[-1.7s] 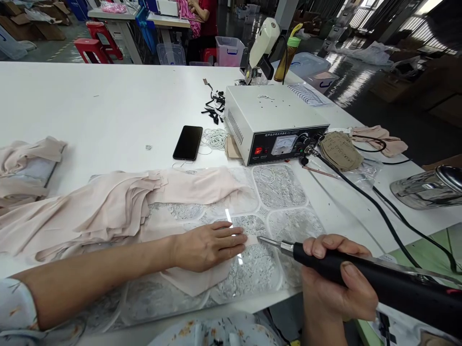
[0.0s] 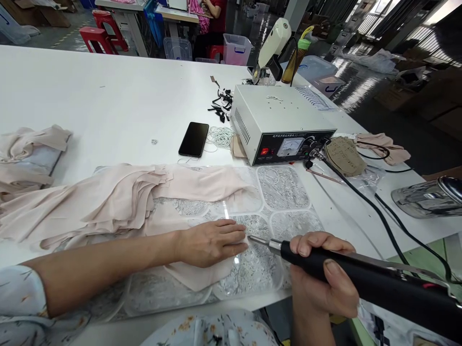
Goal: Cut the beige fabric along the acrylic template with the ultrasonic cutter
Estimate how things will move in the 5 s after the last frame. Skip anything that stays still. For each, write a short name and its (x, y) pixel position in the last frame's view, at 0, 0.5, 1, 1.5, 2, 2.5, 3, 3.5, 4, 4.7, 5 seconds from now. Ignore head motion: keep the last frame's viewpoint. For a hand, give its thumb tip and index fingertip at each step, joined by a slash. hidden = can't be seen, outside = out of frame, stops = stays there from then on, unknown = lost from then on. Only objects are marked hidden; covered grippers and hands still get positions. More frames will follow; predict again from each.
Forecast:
black ultrasonic cutter: (361, 275) (364, 276) (368, 288) (381, 291) (391, 306) (411, 320) (417, 332) (420, 336) (406, 326) (410, 329) (412, 331)
beige fabric piece: (192, 271) (192, 272) (192, 271) (190, 270) (172, 239) (176, 235) (180, 239) (183, 249) (184, 251) (187, 252) (183, 249)
left hand: (235, 252)/(247, 248) (235, 251)/(247, 248) (235, 251)/(246, 248) (235, 253)/(246, 245) (219, 259)/(227, 255) (229, 254)/(231, 249) (236, 259)/(243, 256) (243, 276)/(253, 270) (240, 272)/(250, 262) (239, 270)/(252, 259) (232, 273)/(249, 260)
right hand: (327, 262)/(327, 251) (331, 264)/(329, 254) (334, 272)/(332, 263) (341, 273)/(340, 260) (345, 278)/(350, 268) (361, 290)/(362, 278) (377, 308)/(373, 290) (375, 310)/(371, 297) (375, 310)/(375, 295) (386, 321)/(375, 302) (382, 318)/(381, 305)

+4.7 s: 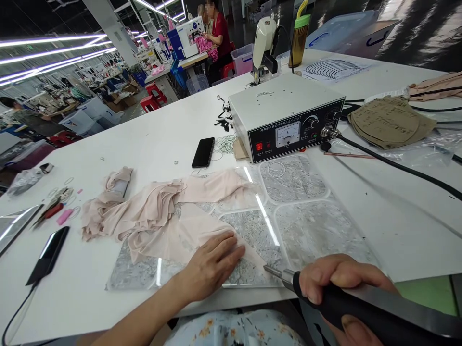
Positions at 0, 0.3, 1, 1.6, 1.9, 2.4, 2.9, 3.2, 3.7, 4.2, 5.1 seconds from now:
black ultrasonic cutter: (380, 321) (378, 321) (374, 324) (354, 299) (341, 285) (329, 279) (326, 275) (322, 272) (329, 283) (341, 286) hidden
left hand: (234, 260)/(246, 250) (231, 262)/(247, 252) (231, 269)/(258, 259) (233, 267)/(258, 259) (234, 268)/(258, 260) (237, 268)/(257, 259) (238, 270)/(257, 259) (237, 268)/(257, 259) (233, 265)/(256, 258) (230, 266)/(252, 259) (239, 245)/(243, 243)
right hand: (350, 308)/(342, 288) (345, 305)/(343, 289) (345, 310)/(343, 295) (322, 285)/(325, 269) (308, 270)/(307, 258) (301, 267)/(301, 258) (295, 261)/(294, 254) (289, 256)/(290, 250) (300, 266)/(299, 259) (310, 271)/(310, 269) unknown

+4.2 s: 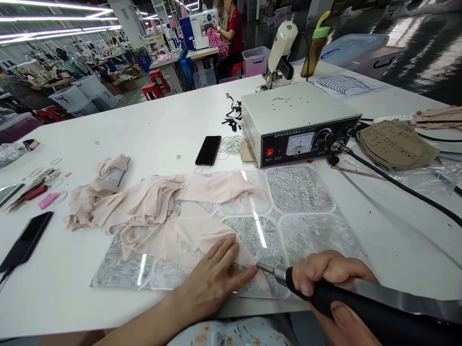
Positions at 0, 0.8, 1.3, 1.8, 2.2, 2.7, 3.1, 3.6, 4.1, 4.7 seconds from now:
black ultrasonic cutter: (373, 315) hidden hidden (342, 300) (333, 283) (331, 283) (330, 277) (326, 272) (335, 274) (386, 319)
beige fabric piece: (184, 238) (189, 239) (189, 239) (188, 241) (184, 242) (182, 240) (182, 239) (179, 238) (179, 240) (175, 233)
left hand: (231, 272)/(256, 267) (243, 252)/(247, 250) (246, 253)/(245, 240) (247, 255)/(245, 239) (247, 256)/(244, 240) (246, 255)/(244, 241) (247, 255)/(244, 240) (246, 254)/(243, 239) (244, 256)/(242, 241) (226, 229)/(226, 234)

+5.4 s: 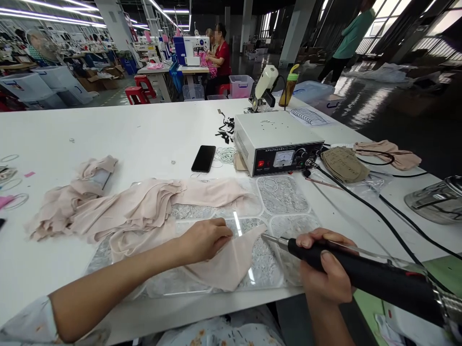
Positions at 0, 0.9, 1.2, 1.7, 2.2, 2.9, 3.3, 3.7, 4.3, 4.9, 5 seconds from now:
black ultrasonic cutter: (358, 271) (363, 289) (374, 299) (398, 315) (399, 306) (375, 294) (371, 291) (369, 288) (369, 287) (377, 292) (377, 293)
beige fabric piece: (196, 266) (188, 244) (185, 238) (203, 259) (202, 259) (204, 256) stops
left hand: (228, 238)/(232, 241) (232, 274)/(242, 264) (241, 243)/(241, 246) (245, 238)/(250, 233) (244, 246)/(254, 247) (245, 245)/(253, 249) (246, 246)/(252, 247) (246, 246)/(251, 248) (249, 251)/(258, 251) stops
right hand: (323, 252)/(328, 240) (330, 270)/(328, 254) (339, 279)/(337, 262) (362, 294)/(354, 274) (358, 282)/(354, 266) (346, 276)/(346, 259) (344, 271)/(345, 257) (341, 271)/(343, 255) (342, 273)/(340, 255) (345, 275)/(342, 256) (346, 276)/(343, 257)

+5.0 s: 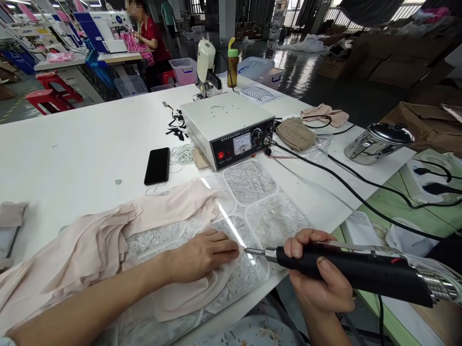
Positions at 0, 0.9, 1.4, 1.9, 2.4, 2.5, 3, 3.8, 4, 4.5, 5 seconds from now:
black ultrasonic cutter: (349, 269) (349, 269) (349, 269) (345, 268) (342, 267) (346, 270) (341, 270) (347, 272) (346, 271) (333, 266) (323, 261)
beige fabric piece: (180, 293) (179, 293) (179, 294) (179, 295) (178, 296) (179, 296) (179, 297) (179, 298) (178, 299) (175, 303) (175, 302)
left hand: (228, 259)/(240, 257) (229, 261)/(240, 260) (230, 263)/(240, 259) (230, 262)/(240, 259) (230, 264)/(239, 260) (230, 263)/(238, 259) (230, 264)/(238, 260) (221, 261)/(231, 254) stops
right hand: (321, 259)/(315, 240) (320, 259)/(314, 239) (320, 257)/(314, 240) (317, 258)/(313, 242) (316, 257)/(312, 247) (318, 260)/(314, 248) (312, 261)/(309, 252) (311, 257)/(310, 247) (311, 258)/(309, 248) (309, 256)/(307, 246) (295, 251)/(295, 245)

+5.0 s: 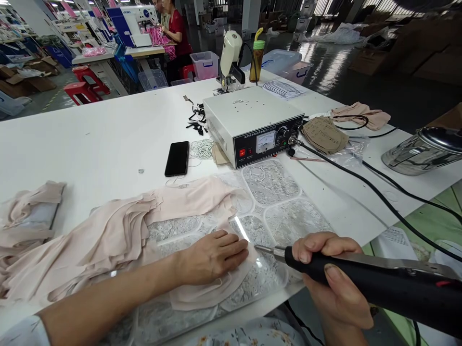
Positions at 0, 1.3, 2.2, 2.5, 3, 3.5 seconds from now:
black ultrasonic cutter: (368, 280) (392, 307) (395, 310) (379, 297) (361, 286) (362, 284)
beige fabric piece: (193, 291) (194, 311) (200, 316) stops
left hand: (239, 261)/(247, 254) (245, 279)/(252, 269) (238, 277)/(249, 264) (241, 283)/(249, 264) stops
right hand: (330, 263)/(330, 256) (348, 282)/(345, 277) (353, 286)/(350, 279) (337, 276)/(336, 267) (318, 265)/(319, 257) (317, 265)/(320, 263)

